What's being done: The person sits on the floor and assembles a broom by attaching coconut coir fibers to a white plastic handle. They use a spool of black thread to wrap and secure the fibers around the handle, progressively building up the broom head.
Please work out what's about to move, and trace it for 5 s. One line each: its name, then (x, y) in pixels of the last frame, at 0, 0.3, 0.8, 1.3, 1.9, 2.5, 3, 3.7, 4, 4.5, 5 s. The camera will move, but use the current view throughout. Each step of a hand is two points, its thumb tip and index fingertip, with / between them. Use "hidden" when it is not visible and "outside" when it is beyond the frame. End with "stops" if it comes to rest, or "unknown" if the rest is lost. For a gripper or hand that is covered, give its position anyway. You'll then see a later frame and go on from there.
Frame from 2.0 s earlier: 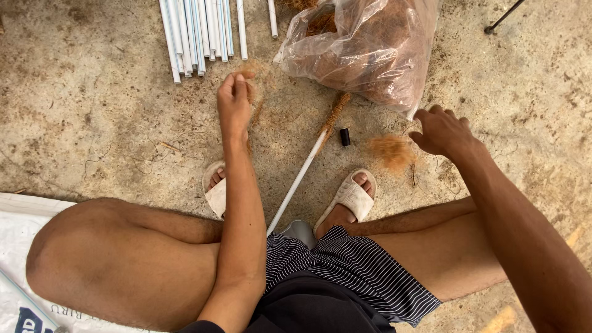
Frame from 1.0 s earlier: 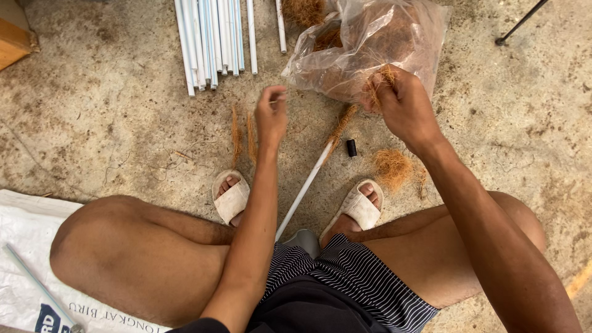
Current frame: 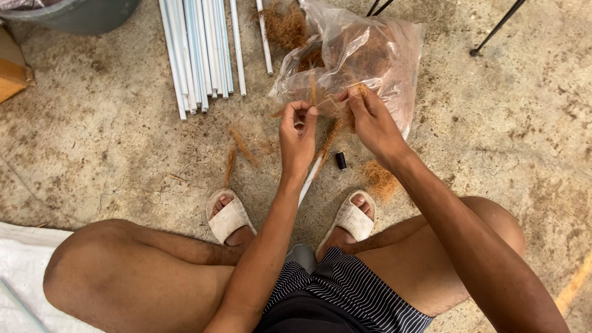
tuft of coconut coir fibers: (353, 98) (337, 106) (348, 85) (371, 131) hidden hidden (348, 112) (342, 128) (315, 113) (297, 110) (306, 91)
short rolled coir strand: (313, 93) (321, 120) (333, 160) (332, 147) (313, 143) (292, 146) (292, 146) (292, 146) (292, 146) hidden hidden
rolled coir strand: (243, 146) (243, 146) (243, 146) (243, 146) (243, 146) (254, 139) (237, 137) stops
left hand: (315, 111)/(312, 112) (334, 121)/(335, 115) (290, 118)/(291, 117) (332, 168)/(335, 156) (300, 138)/(309, 136) (242, 130)/(251, 128) (295, 144)/(294, 136) (289, 123)/(289, 120) (322, 114)/(315, 106) (279, 102)/(300, 80) (308, 103)/(299, 90)
right hand: (355, 96)/(341, 106) (327, 110)/(324, 109) (338, 93)/(331, 107) (369, 141)/(368, 148) (342, 159)/(335, 156) (341, 153)/(337, 154) (347, 118)/(342, 118) (343, 120)/(332, 128) (310, 145)/(304, 123) (308, 116)/(314, 107) (320, 96)/(316, 106)

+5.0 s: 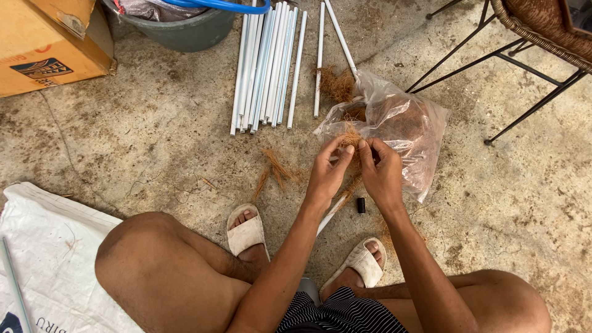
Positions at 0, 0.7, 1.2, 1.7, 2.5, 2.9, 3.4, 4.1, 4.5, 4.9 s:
tuft of coconut coir fibers: (350, 140) (351, 150) (341, 150) (330, 151) (335, 152) hidden hidden hidden hidden hidden
left hand: (351, 150)/(341, 138) (342, 145)/(349, 149) (346, 143)/(362, 138) (308, 134)/(327, 134) (327, 135)/(351, 125) (350, 148)/(363, 132) (327, 162)/(360, 142) (332, 172)/(335, 138) (330, 157)/(356, 143) (328, 157)/(353, 145)
right hand: (362, 146)/(356, 154) (350, 159)/(348, 165) (344, 163)/(337, 155) (345, 165)/(344, 169) (339, 161)/(342, 155) (359, 140)/(362, 124) (352, 157)/(349, 124) (336, 160)/(351, 129) (341, 159)/(341, 123) (345, 150)/(348, 119)

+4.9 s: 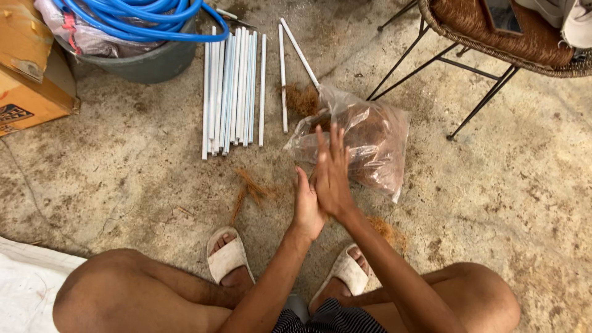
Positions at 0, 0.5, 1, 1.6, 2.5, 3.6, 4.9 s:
tuft of coconut coir fibers: hidden hidden hidden hidden (332, 193) (316, 184) (326, 214)
left hand: (297, 174)/(322, 160) (294, 190)/(298, 153) (294, 174)/(322, 162) (293, 174)/(320, 161) (296, 170)/(333, 167) (313, 175)/(322, 173) (314, 207)/(323, 200)
right hand: (312, 165)/(312, 137) (300, 165)/(327, 141) (313, 167)/(313, 139) (313, 164)/(319, 138) (353, 151)/(353, 136) (322, 188)/(321, 198) (327, 222)/(325, 224)

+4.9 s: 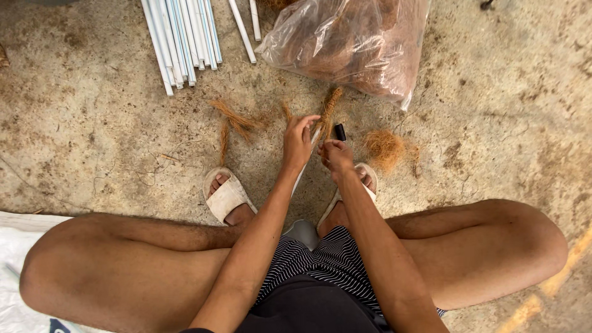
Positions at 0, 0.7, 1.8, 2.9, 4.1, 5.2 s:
tuft of coconut coir fibers: (323, 132) (327, 132) (329, 109) (270, 93) (305, 98) (305, 92)
left hand: (307, 127)/(316, 117) (320, 131)/(319, 127) (296, 95)/(289, 89) (270, 86)/(281, 79) (293, 83)/(306, 81) (311, 91)/(315, 80)
right hand: (325, 141)/(324, 143) (332, 137)/(335, 136) (328, 118)/(326, 119) (286, 106)/(289, 110) (322, 114)/(323, 114) (322, 111)/(323, 111)

